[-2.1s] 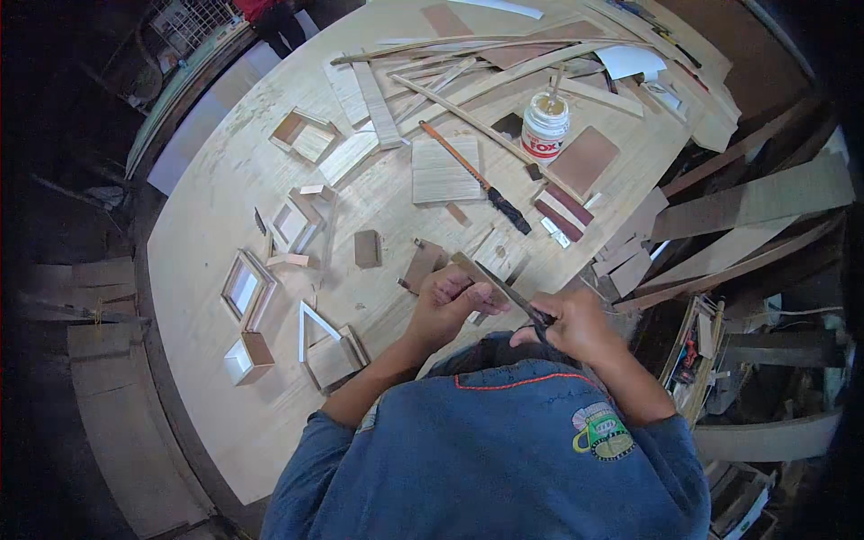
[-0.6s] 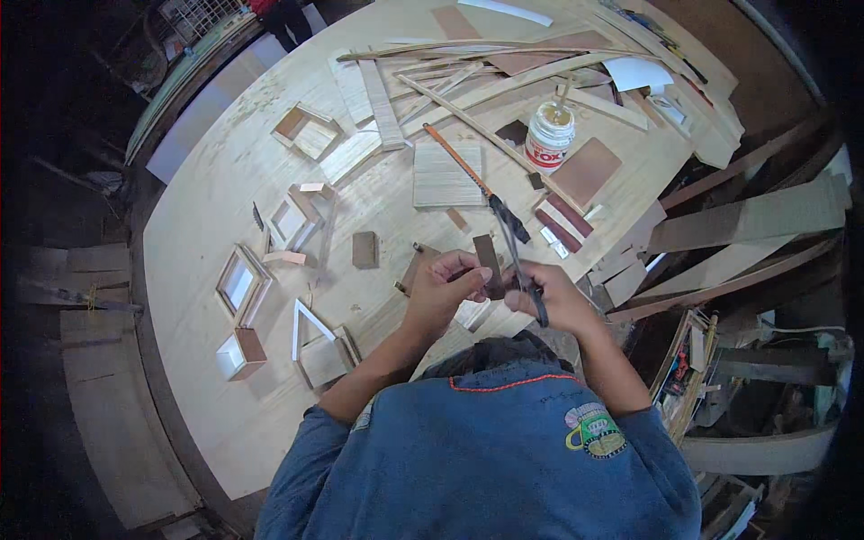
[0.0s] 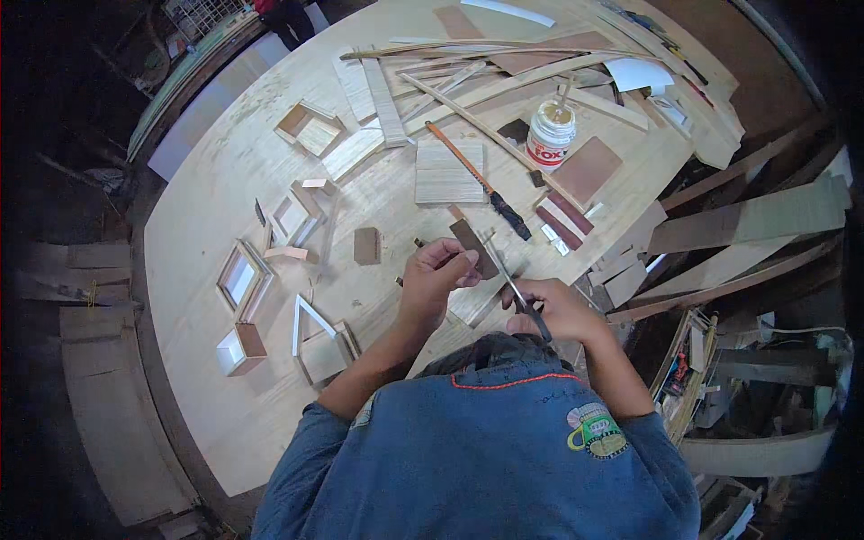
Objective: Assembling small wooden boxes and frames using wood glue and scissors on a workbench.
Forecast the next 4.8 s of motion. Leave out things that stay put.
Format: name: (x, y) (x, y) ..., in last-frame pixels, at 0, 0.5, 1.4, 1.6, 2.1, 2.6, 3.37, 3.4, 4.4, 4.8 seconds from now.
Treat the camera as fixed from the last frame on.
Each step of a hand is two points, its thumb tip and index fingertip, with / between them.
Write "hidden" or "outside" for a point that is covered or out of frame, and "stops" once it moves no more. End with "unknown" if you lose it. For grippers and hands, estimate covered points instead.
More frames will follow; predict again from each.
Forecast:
black-handled scissors: (513, 289) (526, 198) (503, 186) stops
small brown wooden strip: (473, 248) (471, 267) (442, 298) (447, 297) (458, 295) (437, 285) (423, 264) (423, 265) (408, 261) (421, 254)
wooden glue applicator stick: (564, 93) (564, 93) (564, 93) (564, 93) (564, 93) (564, 93) (581, 102) (580, 103) (604, 105) (540, 200)
left hand: (470, 254)/(469, 255) (472, 281)/(471, 272) (436, 306)/(429, 301) (432, 303)/(439, 305) (455, 315)/(462, 312) (439, 297)/(447, 291) (409, 264)/(439, 262) (409, 263)/(439, 262) (397, 265)/(413, 270) (416, 264)/(404, 238)
right hand: (505, 324)/(512, 305) (519, 236)/(535, 222) (465, 289)/(463, 278) (470, 291)/(464, 283) (475, 290)/(464, 285) (589, 111)/(600, 102) (580, 91)/(583, 99) (584, 89)/(585, 97) (651, 101)/(643, 99) (638, 196)/(625, 194)

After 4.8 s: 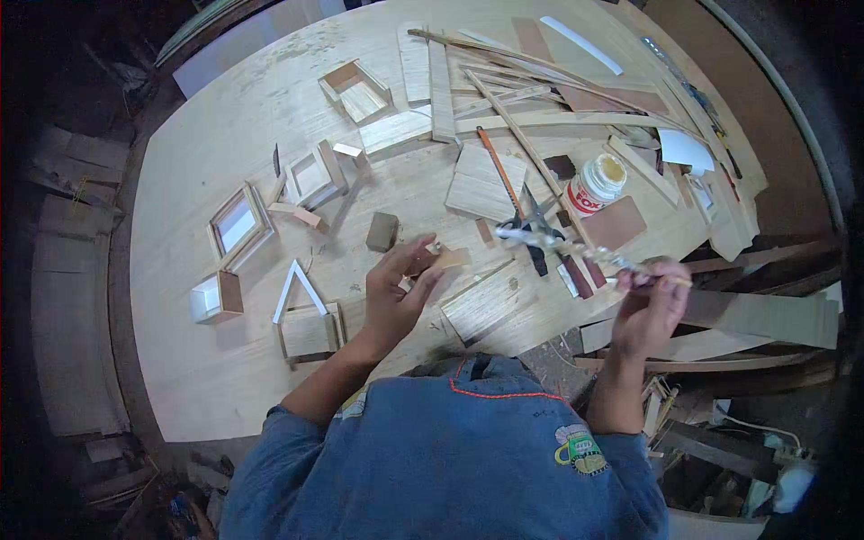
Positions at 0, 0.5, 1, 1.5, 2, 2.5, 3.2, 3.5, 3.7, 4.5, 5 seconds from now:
small brown wooden strip: (444, 262) (449, 267) (447, 266) (447, 271) (449, 280) (447, 282) stops
wooden glue applicator stick: (587, 252) (557, 270) (561, 270) (563, 281) (516, 292) (502, 294) (504, 289) (504, 291) (504, 294) (507, 289) (500, 299)
left hand: (437, 270)/(432, 240) (441, 277)/(433, 240) (446, 280)/(439, 244) (445, 286)/(436, 246) (454, 296)/(416, 220) (454, 298)/(409, 216) stops
right hand: (670, 276)/(658, 270) (633, 278)/(620, 274) (645, 282)/(632, 278) (647, 281)/(633, 279) (602, 292)/(586, 289) (585, 302)/(572, 295) (592, 290)/(575, 286) (586, 294)/(571, 290) (587, 291)/(571, 287) (594, 284)/(579, 282) (589, 317)/(567, 311)

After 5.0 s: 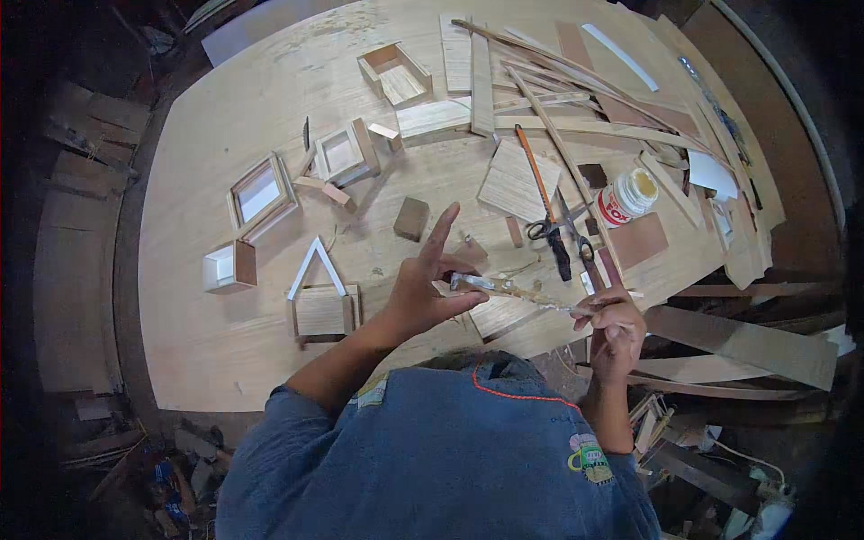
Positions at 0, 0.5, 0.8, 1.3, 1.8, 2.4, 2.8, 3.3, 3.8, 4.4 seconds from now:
wooden glue applicator stick: (540, 300) (606, 268) (696, 216) (565, 287) (537, 290) (537, 304) (536, 309) (625, 260) (571, 292) (532, 298)
left hand: (480, 298)/(449, 206) (477, 294)/(450, 209) (466, 284)/(442, 210) (477, 288)/(441, 201) (478, 293)/(441, 199) (478, 295)/(443, 201) (476, 299)/(445, 202) (474, 295)/(446, 208) stops
right hand: (615, 327)/(594, 319) (679, 301)/(664, 294) (748, 268)/(742, 260) (655, 295)/(633, 290) (620, 314)/(603, 308) (625, 350)/(595, 340) (624, 351)/(599, 343) (702, 310)/(685, 297) (654, 312)/(638, 306) (623, 337)/(593, 332)

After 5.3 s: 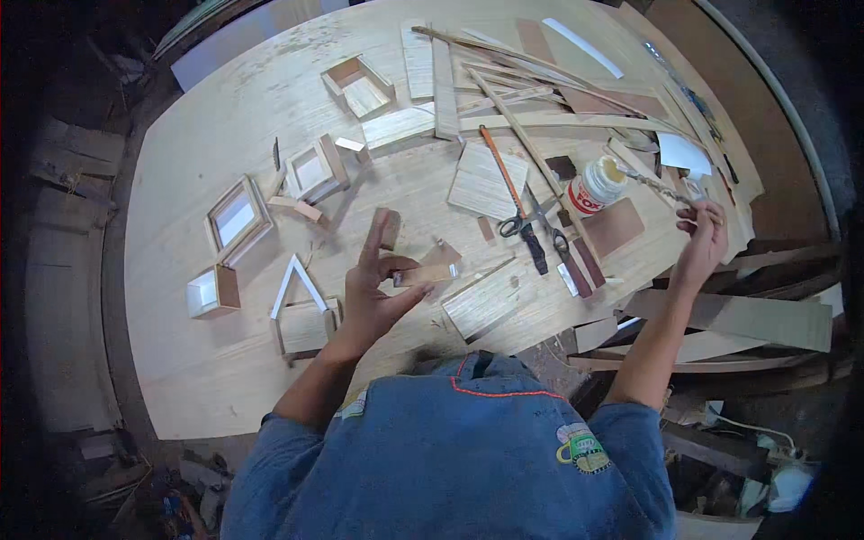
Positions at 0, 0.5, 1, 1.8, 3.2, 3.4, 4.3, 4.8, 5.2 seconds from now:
wooden glue applicator stick: (657, 188) (644, 164) (625, 160) stops
left hand: (428, 288)/(382, 212) (428, 299)/(390, 239) (427, 297)/(392, 248) (394, 297)/(382, 264) (416, 277)/(410, 265) (417, 275)/(413, 266) (404, 292)/(398, 271) (411, 287)/(405, 266) (412, 286)/(407, 270)
right hand: (706, 210)/(700, 202) (671, 148)/(662, 150) (567, 206)/(573, 194) (443, 264)/(435, 261) (448, 256)/(440, 240) (447, 255)/(439, 241) (448, 252)/(438, 238) (450, 252)/(434, 240) (449, 252)/(439, 246)

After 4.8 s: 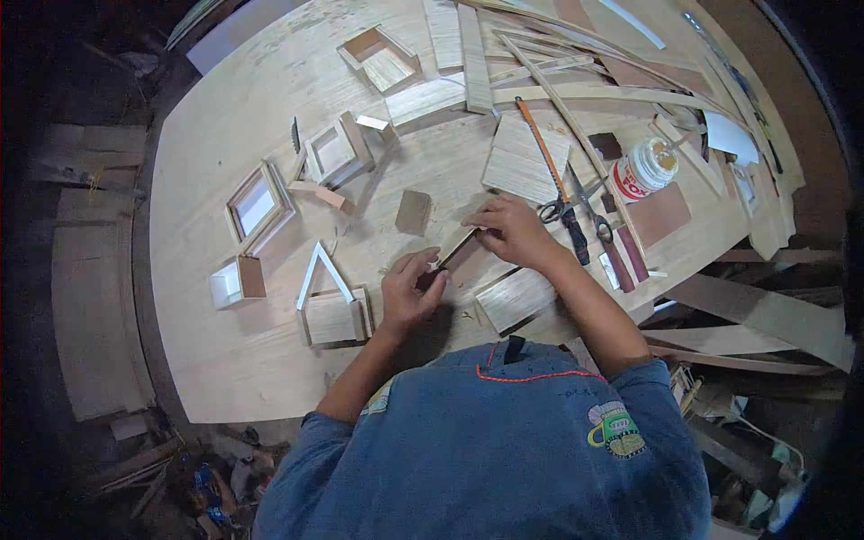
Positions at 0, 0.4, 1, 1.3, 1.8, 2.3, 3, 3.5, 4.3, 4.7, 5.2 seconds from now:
small brown wooden strip: (458, 248) (458, 249) (455, 253) (456, 252) (458, 247) (456, 248) (458, 242) (456, 234) (456, 234) (456, 230) (453, 221)
small brown wooden base with posts: (467, 262) (467, 262) (467, 262) (467, 262) (467, 262) (467, 262) (467, 260) (463, 253) (462, 252) (463, 249) (462, 239)
left hand: (443, 274)/(437, 251) (444, 273)/(438, 255) (445, 275)/(439, 258) (445, 275)/(440, 258) (445, 271)/(441, 258) (441, 271)/(436, 261) (452, 290)/(428, 239) (437, 266)/(419, 227) (434, 252)/(428, 241) (442, 265)/(423, 225) (443, 266)/(422, 218)
right hand: (485, 235)/(468, 223) (484, 236)/(473, 229) (480, 239)/(471, 232) (484, 239)/(473, 230) (488, 237)/(472, 227) (483, 235)/(473, 228) (501, 242)/(473, 204) (497, 241)/(478, 205) (483, 229)/(481, 219) (493, 239)/(472, 204) (500, 243)/(471, 188)

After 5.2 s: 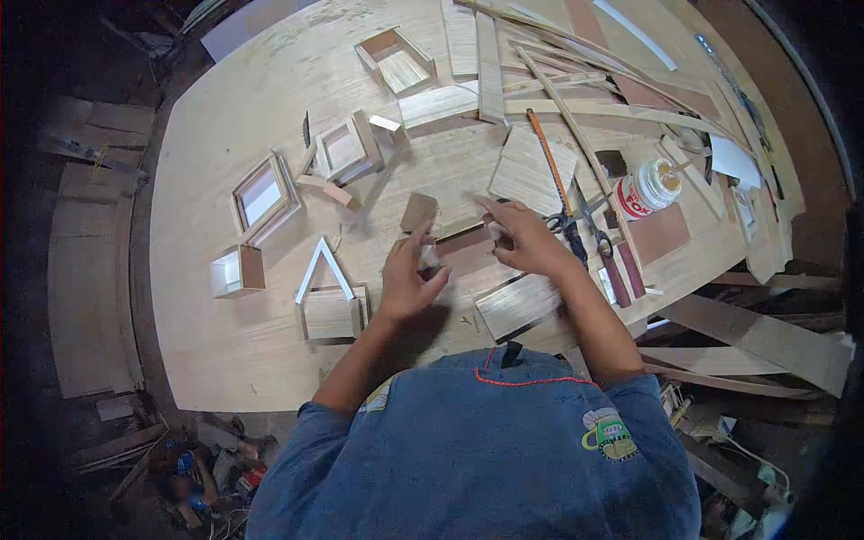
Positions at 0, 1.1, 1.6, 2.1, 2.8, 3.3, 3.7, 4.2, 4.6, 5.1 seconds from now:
left hand: (444, 271)/(427, 222) (432, 281)/(411, 237) (513, 318)/(514, 273) (503, 363)/(518, 308) (408, 357)/(415, 340) (369, 349)/(371, 355) (370, 357)/(374, 362) (432, 350)/(431, 347) (483, 318)/(474, 288) (500, 329)/(494, 281)
right hand: (501, 252)/(477, 195) (549, 269)/(553, 231) (526, 318)/(527, 303) (525, 339)/(524, 330) (502, 313)/(503, 308) (506, 306)/(507, 299) (504, 303)/(506, 298) (530, 308)/(530, 308) (621, 298)/(625, 293) (641, 278)/(645, 266)

